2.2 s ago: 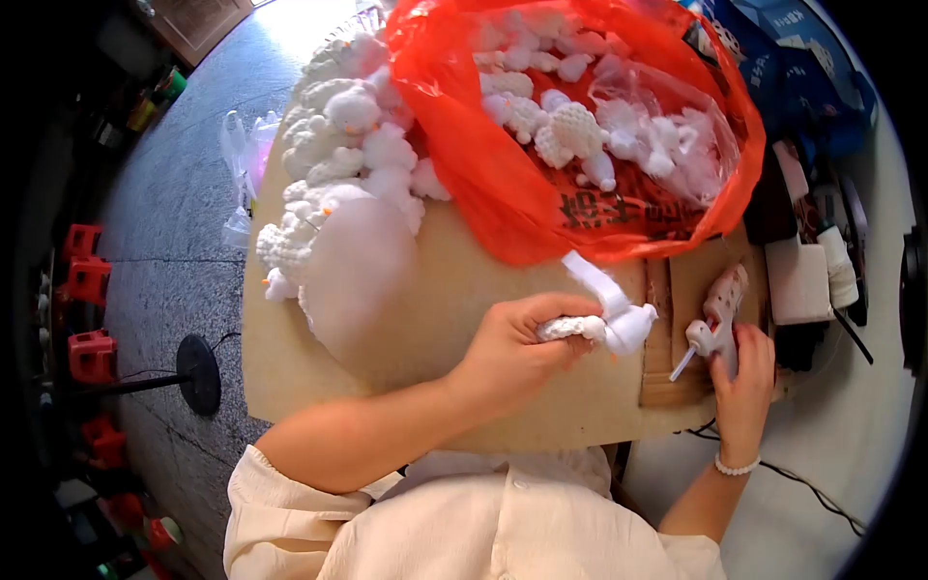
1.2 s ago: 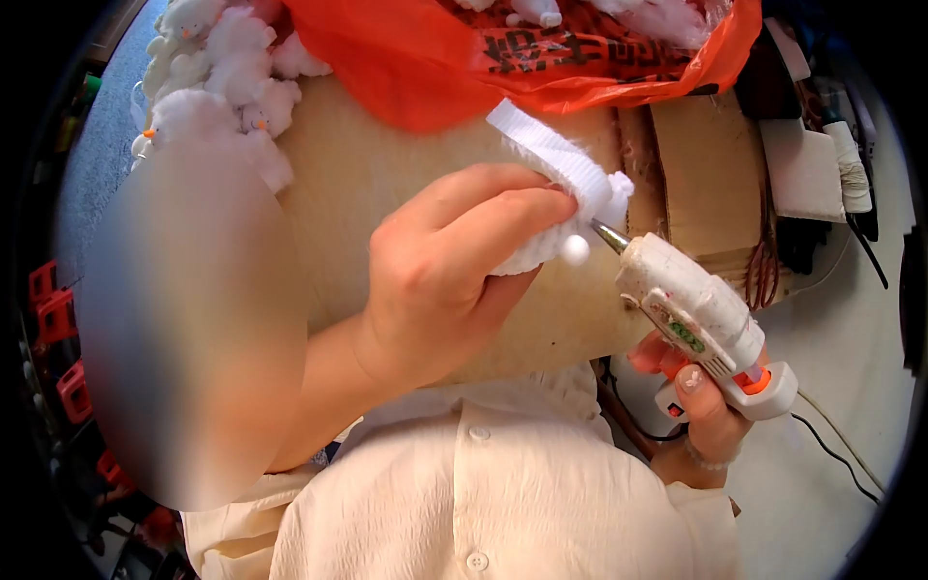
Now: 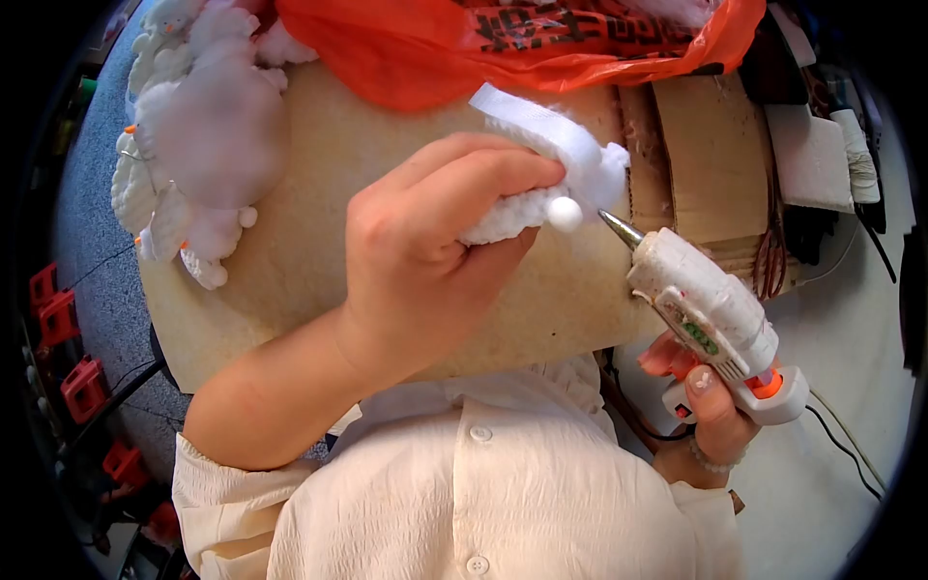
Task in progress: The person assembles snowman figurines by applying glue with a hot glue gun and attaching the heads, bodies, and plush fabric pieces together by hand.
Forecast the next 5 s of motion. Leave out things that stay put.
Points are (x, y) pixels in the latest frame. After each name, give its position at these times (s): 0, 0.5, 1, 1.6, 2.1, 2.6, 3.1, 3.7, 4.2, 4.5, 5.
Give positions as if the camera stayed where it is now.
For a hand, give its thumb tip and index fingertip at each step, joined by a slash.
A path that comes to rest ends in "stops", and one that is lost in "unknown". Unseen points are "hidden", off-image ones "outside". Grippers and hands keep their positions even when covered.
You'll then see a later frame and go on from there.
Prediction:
white hot glue gun: (709, 315) (707, 311) (710, 303) (723, 295) (718, 296) (715, 296) (703, 294) (685, 286) (671, 289) (744, 288) (726, 178)
white knitted snowman figurine: (551, 203) (538, 189) (532, 180) (526, 181) (525, 180) (524, 180) (520, 174) (512, 165) (510, 168) (516, 160) (525, 166)
left hand: (510, 216)/(539, 174) (523, 209)/(531, 170) (534, 206)/(537, 160) (541, 203)/(529, 165) (540, 197)/(524, 163) (538, 197)/(522, 168) (537, 177)/(522, 164) (523, 150)/(515, 154) (513, 147)/(515, 157) (520, 150)/(518, 154) (512, 138)/(537, 156)
right hand: (686, 378)/(677, 320) (684, 373)/(673, 313) (689, 366)/(677, 305) (708, 362)/(692, 288) (705, 367)/(693, 285) (702, 366)/(690, 284) (689, 366)/(673, 292) (658, 352)/(652, 300) (642, 353)/(638, 307) (723, 336)/(716, 286) (746, 225)/(761, 185)

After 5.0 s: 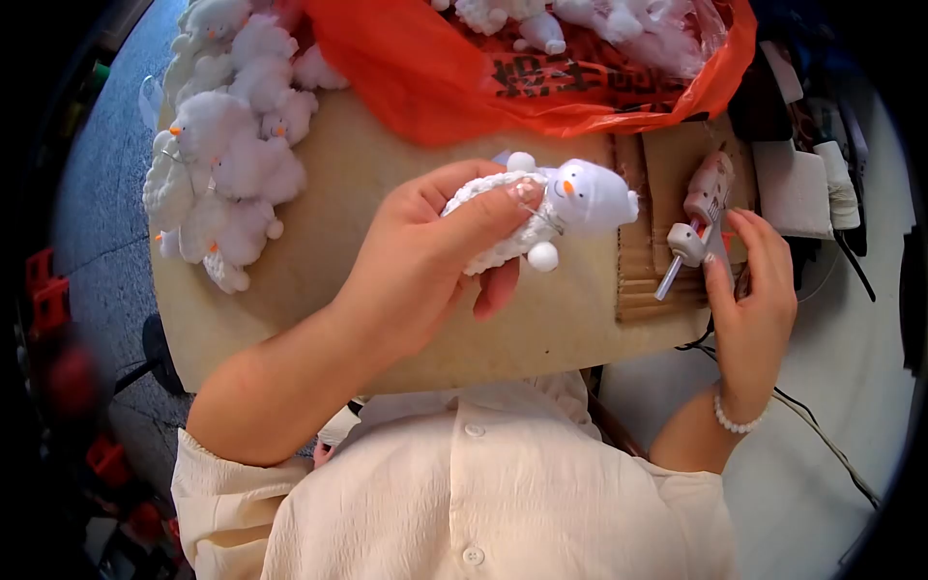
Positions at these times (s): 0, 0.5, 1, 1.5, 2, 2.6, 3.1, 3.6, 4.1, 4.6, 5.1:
white hot glue gun: (706, 215) (716, 174) stops
white knitted snowman figurine: (536, 207) (573, 266) (565, 253) (568, 261) (565, 258) (553, 250) (544, 234) (532, 228) (531, 219) (528, 216) (530, 233)
white plush fabric strip: (555, 179) (567, 193) (658, 201) (678, 233) (666, 232) (650, 267) (634, 262) (612, 254) (600, 231) (596, 215) (587, 211)
left hand: (528, 185)/(545, 198) (563, 281)/(572, 250) (552, 266)/(556, 244) (558, 272)/(558, 250) (557, 263)/(575, 237) (554, 251)/(566, 231) (550, 236)/(560, 212) (537, 224)/(545, 202) (529, 209)/(534, 190) (528, 202)/(533, 185) (535, 201)/(538, 215)
right hand: (723, 255)/(738, 220) (636, 203)/(614, 203) (670, 208)/(641, 175) (699, 243)/(674, 211) (694, 237)/(676, 204) (669, 289)/(673, 263) (633, 299)/(645, 245) (619, 284)/(642, 234) (602, 282)/(628, 248) (595, 272)/(612, 240) (604, 263)/(633, 201)

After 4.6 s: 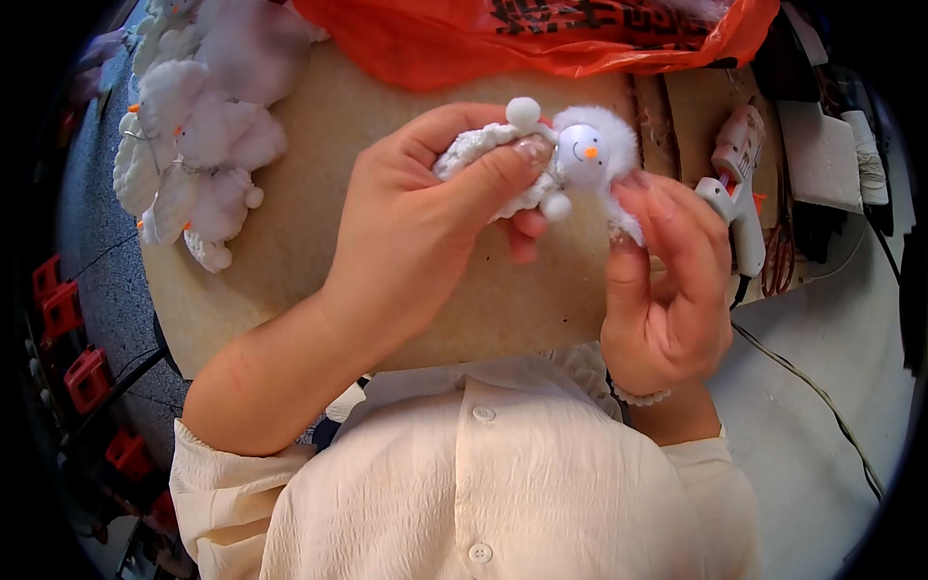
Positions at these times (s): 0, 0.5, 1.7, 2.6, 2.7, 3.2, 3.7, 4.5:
white knitted snowman figurine: (534, 159) (536, 179) (541, 183) (536, 172) (534, 172) (544, 180) (532, 162) (587, 198)
white plush fabric strip: (618, 157) (606, 153) (620, 152) (615, 143) (614, 139) (622, 151) (615, 131) (632, 195)
left hand: (531, 140)/(538, 124) (541, 137)/(547, 159) (545, 128)/(558, 174) (530, 135)/(539, 157) (527, 132)/(538, 158) (550, 158)/(537, 168) (530, 127)/(529, 141) (624, 277)/(593, 86)
right hand: (618, 228)/(640, 187) (629, 217)/(663, 140) (594, 194)/(642, 100) (596, 235)/(603, 211) (591, 219)/(598, 198) (595, 245)/(590, 230) (617, 226)/(664, 161) (593, 242)/(625, 154)

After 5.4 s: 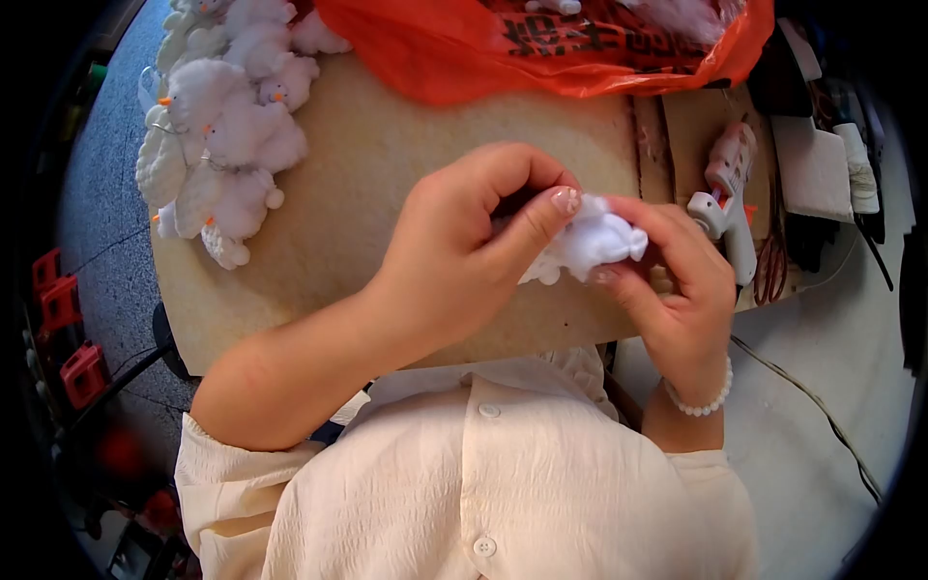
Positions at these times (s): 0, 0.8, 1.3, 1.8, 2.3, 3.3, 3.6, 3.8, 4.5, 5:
white hot glue gun: (728, 188) (718, 320) (707, 299) (731, 180) stops
white knitted snowman figurine: (577, 241) (570, 237) (573, 256) (572, 244) (577, 240) (578, 231) (570, 225) (567, 217) (339, 103) (204, 71)
white plush fabric strip: (592, 235) (577, 233) (582, 258) (584, 237) (600, 231) (600, 220) (593, 214) (590, 208) hidden hidden
white knitted snowman figurine: hidden hidden hidden outside outside outside outside outside outside (587, 170)
left hand: (564, 202)/(560, 202) (560, 202)/(554, 202) (571, 218)/(566, 222) (556, 202)/(551, 206) (568, 218)/(564, 214) (568, 233)/(565, 180) (564, 238)/(558, 168) (561, 234)/(552, 159) (273, 30)/outside (578, 219)/(585, 140)
right hand: (607, 266)/(625, 205) (686, 392)/(713, 323) (677, 367)/(709, 311) (737, 223)/(767, 185) (584, 259)/(602, 204) (610, 240)/(608, 199) (600, 242)/(605, 199) (609, 227)/(606, 186) outside (757, 118)/(733, 105)

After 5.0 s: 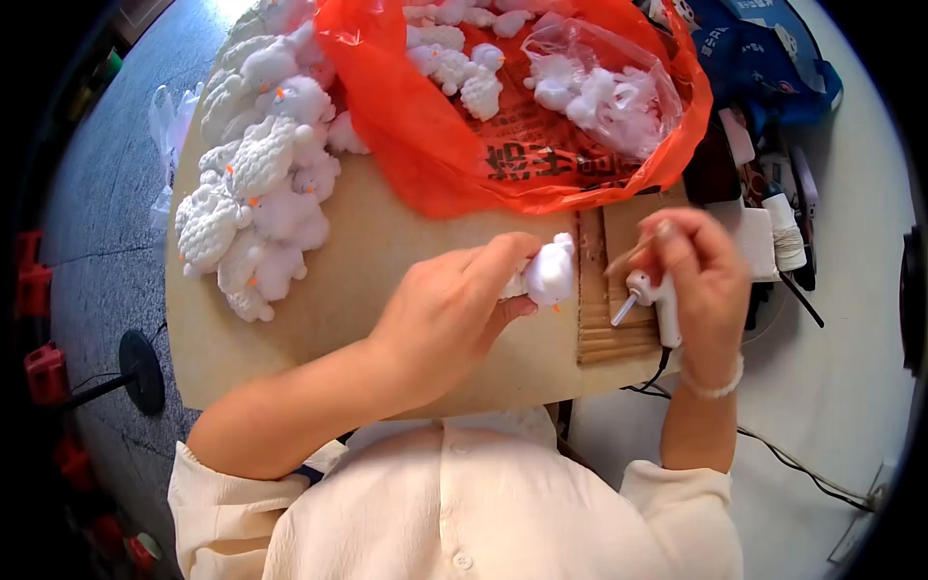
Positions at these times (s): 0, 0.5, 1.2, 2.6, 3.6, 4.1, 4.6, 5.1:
white hot glue gun: (655, 287) (655, 287) (658, 285) (657, 382) (660, 259) stops
white knitted snowman figurine: (534, 277) (550, 286) (571, 309) (574, 296) (556, 290) (568, 301) (588, 366) (579, 331)
white plush fabric strip: hidden (660, 26) (583, 272) (583, 272) (583, 272) (583, 272) (588, 271) (653, 349)
curled white plush fabric strip: hidden (647, 86) (510, 153) stops
left hand: (526, 309)/(534, 257) (540, 314)/(549, 264) (534, 317)/(560, 294) (521, 307)/(551, 303) (529, 301)/(541, 280) (519, 307)/(551, 301) (552, 376)/(566, 377) (541, 352)/(559, 351)
right hand: (659, 230)/(644, 221) (680, 56)/(667, 45) (661, 324)/(680, 288) (637, 415)/(649, 390) (606, 247)/(601, 229) (665, 217)/(661, 205) (600, 275)/(608, 269) (663, 340)/(684, 330)

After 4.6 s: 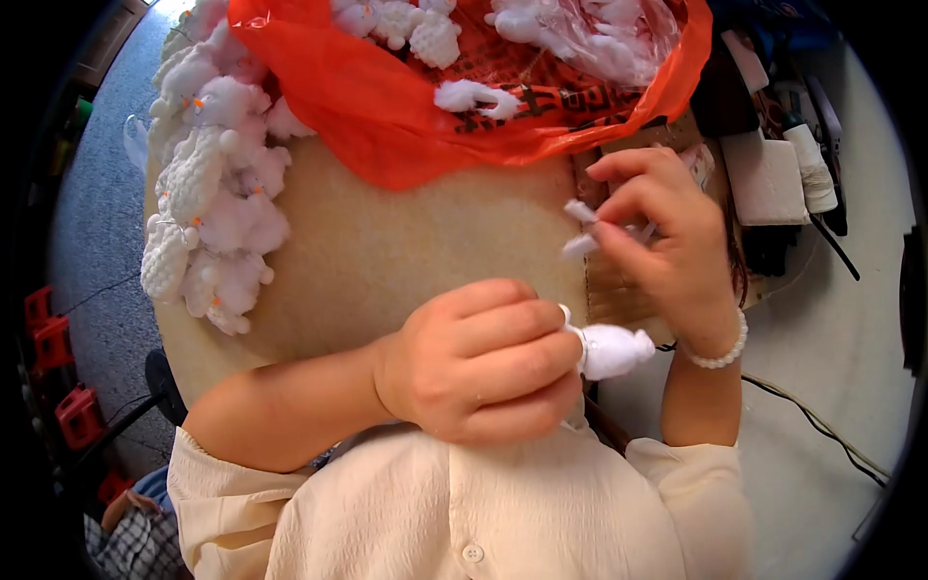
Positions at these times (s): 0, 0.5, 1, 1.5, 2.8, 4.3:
white hot glue gun: (696, 167) (696, 167) (696, 167) (696, 167) (682, 201) (662, 345)
white knitted snowman figurine: (594, 351) (583, 304) (577, 297) (574, 299) (561, 299) (545, 268)
white plush fabric strip: (586, 229) (675, 328) (622, 331) (595, 347) (567, 241) (538, 214)
left hand: (551, 364)/(566, 368) (539, 334)/(558, 333) (534, 331)/(558, 324) (536, 339)/(560, 333) (544, 311)/(541, 292) (514, 275)/(527, 262)
right hand: (603, 231)/(612, 224) (687, 311)/(713, 296) (628, 332)/(654, 284) (600, 312)/(703, 217) (704, 256)/(721, 213) (642, 397)/(639, 366)

